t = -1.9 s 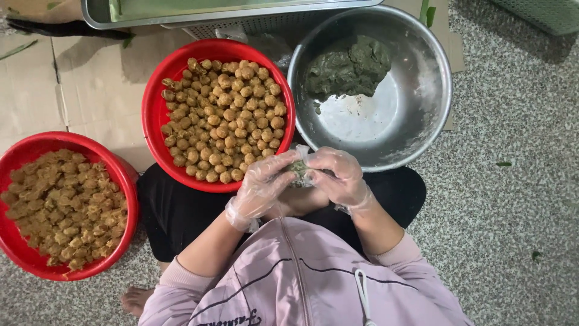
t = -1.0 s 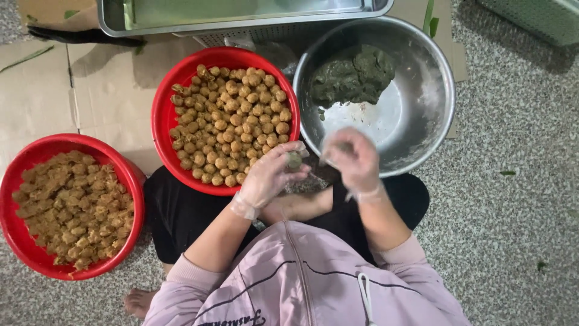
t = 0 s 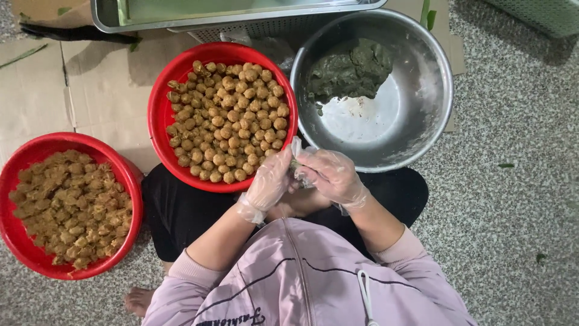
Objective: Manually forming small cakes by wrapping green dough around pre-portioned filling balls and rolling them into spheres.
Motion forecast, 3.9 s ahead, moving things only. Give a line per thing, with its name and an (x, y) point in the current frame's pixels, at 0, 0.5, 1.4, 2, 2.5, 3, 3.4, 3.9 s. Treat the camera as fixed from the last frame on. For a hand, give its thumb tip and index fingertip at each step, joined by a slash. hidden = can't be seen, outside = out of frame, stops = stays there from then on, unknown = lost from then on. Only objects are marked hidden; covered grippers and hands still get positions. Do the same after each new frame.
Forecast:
green dough ball: (296, 165) (303, 161) (302, 163) (292, 157) (295, 152) (299, 147) (302, 143) (306, 148)
left hand: (288, 146)/(302, 160) (297, 158)/(304, 150) (298, 155)/(301, 144) (291, 135)/(302, 139) (280, 138)/(292, 130) (287, 152)/(306, 130) (291, 126)/(309, 129) (292, 130)/(312, 135)
right hand: (298, 175)/(294, 155) (295, 178)/(305, 142) (308, 167)/(309, 159) (326, 125)/(336, 95) (274, 156)/(290, 110) (256, 172)/(275, 116) (297, 165)/(299, 125) (305, 169)/(309, 120)

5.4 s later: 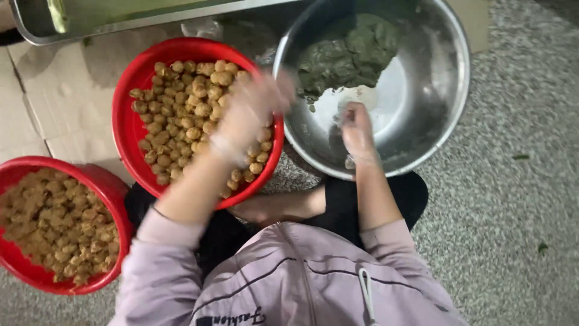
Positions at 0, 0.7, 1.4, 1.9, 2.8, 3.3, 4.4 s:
left hand: (280, 95)/(280, 93) (322, 173)/(324, 153) (325, 172)/(328, 150) (323, 171)/(327, 149) (324, 169)/(329, 147) (316, 110)/(333, 115) (310, 126)/(329, 113)
right hand: (341, 116)/(342, 109) (319, 96)/(344, 87) (335, 93)/(346, 92) (316, 91)/(347, 86) (332, 106)/(332, 99) (328, 141)/(330, 135) (290, 152)/(315, 108)

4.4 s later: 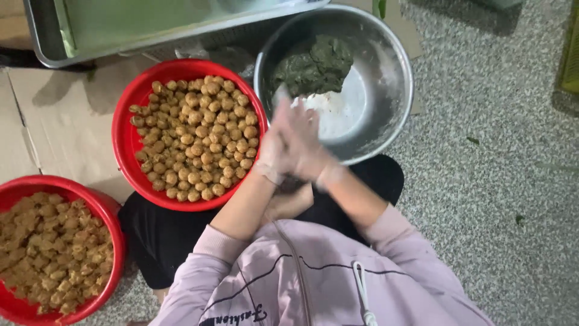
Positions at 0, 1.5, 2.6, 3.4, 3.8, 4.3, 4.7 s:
green dough piece: hidden (261, 149) (164, 176) (216, 168) (230, 169) (236, 172) (246, 178)
yellow-brown filling ball: hidden hidden (167, 163) (218, 171) (230, 168) (235, 171) hidden
left hand: (280, 115)/(296, 105) (262, 159)/(259, 144) (158, 179)/(161, 170) (216, 177)/(210, 152) (237, 188)/(223, 151) (238, 187)/(231, 164) (240, 189)/(237, 179)
right hand: (264, 134)/(280, 92) (260, 153)/(260, 131) (174, 178)/(153, 159) (224, 183)/(209, 169) (229, 172)/(217, 152) (235, 187)/(225, 158) (244, 191)/(237, 168)

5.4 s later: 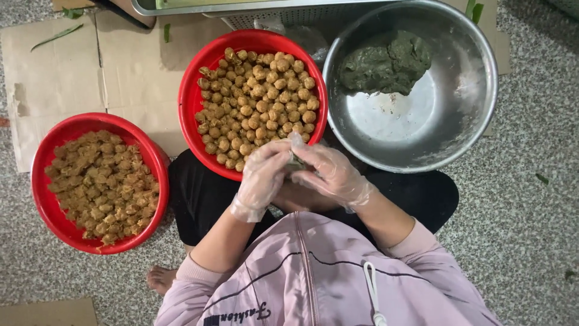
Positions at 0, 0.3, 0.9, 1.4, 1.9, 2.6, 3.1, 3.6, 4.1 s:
green dough piece: (298, 160) (306, 160) (294, 165) (292, 160) (299, 157) hidden hidden (320, 151) (319, 159)
left hand: (292, 157)/(297, 150) (303, 170)/(302, 142) (301, 174)/(300, 154) (303, 161)/(305, 149) (297, 144)/(306, 131) (300, 133)/(325, 134) (295, 142)/(317, 120) (308, 131)/(327, 141) (309, 132)/(328, 143)
right hand: (289, 177)/(290, 150) (299, 168)/(299, 149) (302, 171)/(298, 158) (312, 159)/(316, 151) (277, 146)/(295, 105) (291, 150)/(298, 106) (265, 185)/(266, 132) (308, 164)/(312, 133) (302, 178)/(306, 143)

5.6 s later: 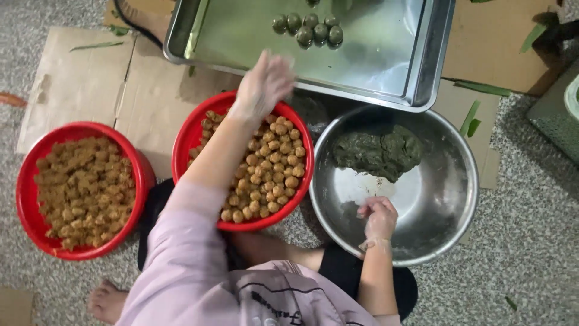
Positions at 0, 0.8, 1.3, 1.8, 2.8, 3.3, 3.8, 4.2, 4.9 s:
left hand: (262, 53)/(281, 58) (323, 212)/(325, 195) (322, 204)/(319, 201) (230, 121)/(239, 120) (190, 131)/(201, 133) (179, 126)/(191, 130) (228, 126)/(246, 127) (239, 153)/(252, 156) (192, 119)/(206, 115)
right hand: (371, 202)/(370, 199) (344, 204)/(328, 178) (333, 194)/(320, 186) (324, 205)/(321, 210) unknown

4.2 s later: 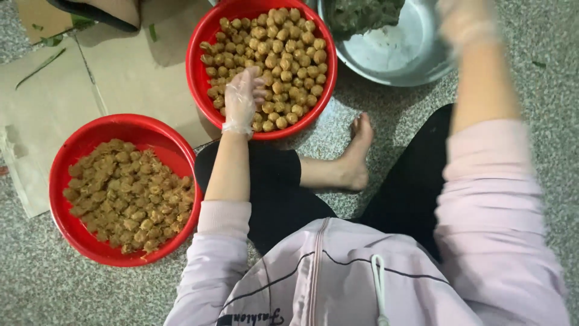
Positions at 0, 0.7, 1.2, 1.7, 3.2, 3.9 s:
left hand: (244, 69)/(256, 71) (179, 57)/(189, 50) (149, 57)/(154, 46) (134, 62)/(124, 55) (306, 36)/(308, 36) (347, 21)/(355, 26)
right hand: (419, 45)/(426, 41) (358, 63)/(367, 54) (354, 59)/(376, 34) (352, 53)/(372, 39) (338, 64)/(345, 45) (340, 38)/outside

